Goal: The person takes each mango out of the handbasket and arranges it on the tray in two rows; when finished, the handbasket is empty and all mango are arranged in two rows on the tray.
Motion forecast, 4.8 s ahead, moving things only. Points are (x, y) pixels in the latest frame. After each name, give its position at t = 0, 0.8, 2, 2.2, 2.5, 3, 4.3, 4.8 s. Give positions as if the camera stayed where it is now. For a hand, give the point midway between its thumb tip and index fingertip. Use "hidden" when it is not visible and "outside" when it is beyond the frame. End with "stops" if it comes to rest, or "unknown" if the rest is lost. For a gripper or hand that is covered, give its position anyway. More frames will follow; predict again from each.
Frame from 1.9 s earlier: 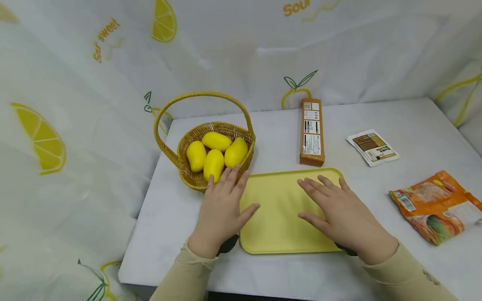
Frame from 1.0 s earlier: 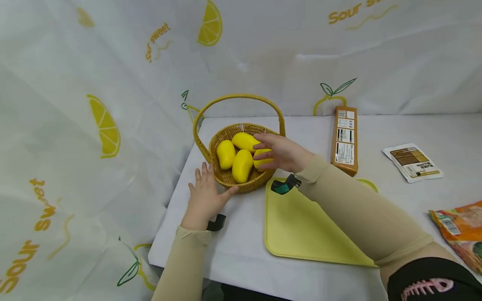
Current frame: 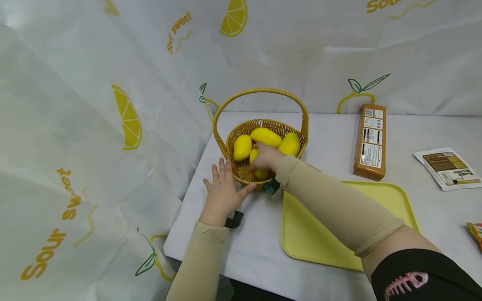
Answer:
yellow mango: (257, 163) (257, 153) (293, 165) (304, 175) (307, 186) (299, 191) (308, 195) (305, 195)
right hand: (257, 158) (259, 149) (300, 164) (310, 172) (314, 181) (302, 188) (312, 177) (290, 148)

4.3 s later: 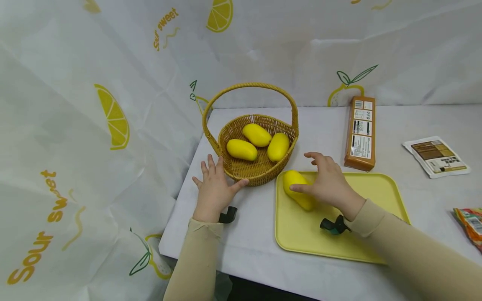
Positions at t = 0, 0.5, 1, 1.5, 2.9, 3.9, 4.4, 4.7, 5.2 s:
yellow mango: (241, 150) (241, 150) (241, 150) (241, 150) (234, 150) (237, 141) (244, 136) (249, 137) (269, 141)
right hand: (303, 171) (280, 143) (254, 122) (247, 121) (239, 150) (243, 141) (251, 135) (258, 137) (279, 142)

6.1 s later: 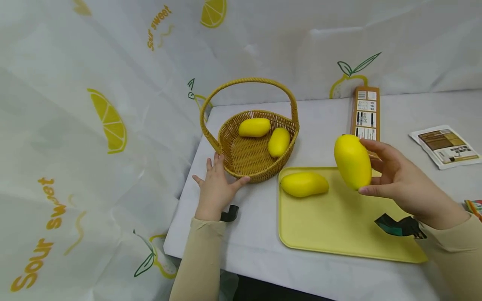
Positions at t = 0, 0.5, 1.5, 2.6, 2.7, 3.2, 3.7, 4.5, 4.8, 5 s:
yellow mango: (352, 162) (356, 182) (368, 188) (367, 186) (360, 184) stops
yellow mango: (279, 142) (279, 142) (279, 142) (279, 142) (279, 142) (279, 142) (279, 142) (279, 142) (267, 152) (266, 151)
right hand: (365, 167) (365, 186) (375, 189) (377, 188) (377, 186) (339, 166) (281, 132) (270, 124) stops

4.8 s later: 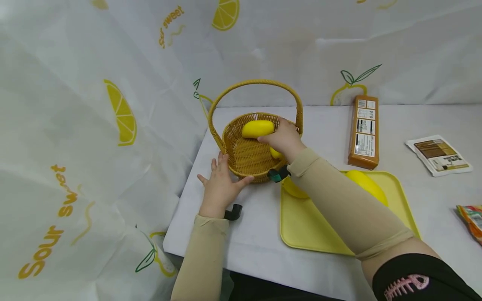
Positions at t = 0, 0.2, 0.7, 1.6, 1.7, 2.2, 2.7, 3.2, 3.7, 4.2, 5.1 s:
yellow mango: (276, 151) (275, 151) (272, 144) (266, 143) (266, 143) (263, 144) (260, 139) (260, 136) (267, 142) (285, 162) (305, 210)
right hand: (275, 127) (274, 128) (272, 134) (270, 143) (270, 143) (267, 144) (264, 141) (266, 138) (276, 146) (293, 169) (311, 219)

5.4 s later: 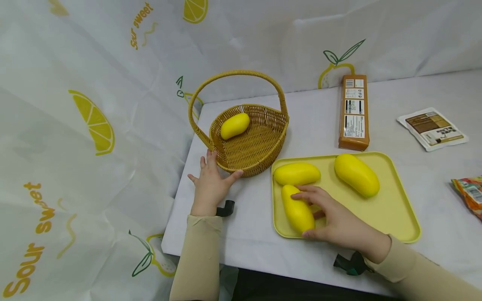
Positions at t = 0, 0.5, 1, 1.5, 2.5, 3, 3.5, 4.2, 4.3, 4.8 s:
yellow mango: (297, 209) (296, 211) (288, 211) (285, 212) stops
yellow mango: (235, 125) (235, 125) (235, 125) (235, 125) (235, 125) (235, 125) (235, 125) (235, 125) (235, 125) (225, 128)
right hand: (300, 217) (297, 218) (296, 217) (297, 216) (279, 149) (251, 117) (237, 110) (233, 113) (233, 113) (233, 125)

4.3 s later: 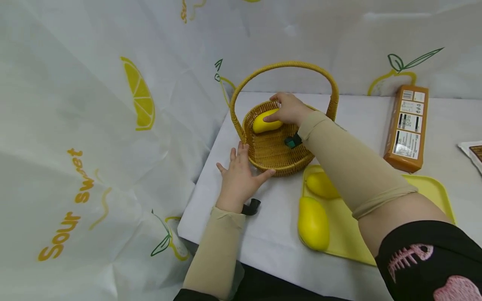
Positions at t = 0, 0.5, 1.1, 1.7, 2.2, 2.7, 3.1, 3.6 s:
yellow mango: (267, 121) (263, 122) (263, 128) (269, 121) (299, 116) (346, 137) (393, 173) (406, 220)
right hand: (273, 107) (270, 120) (271, 128) (275, 122) (306, 118) (355, 141) (404, 175) (421, 223)

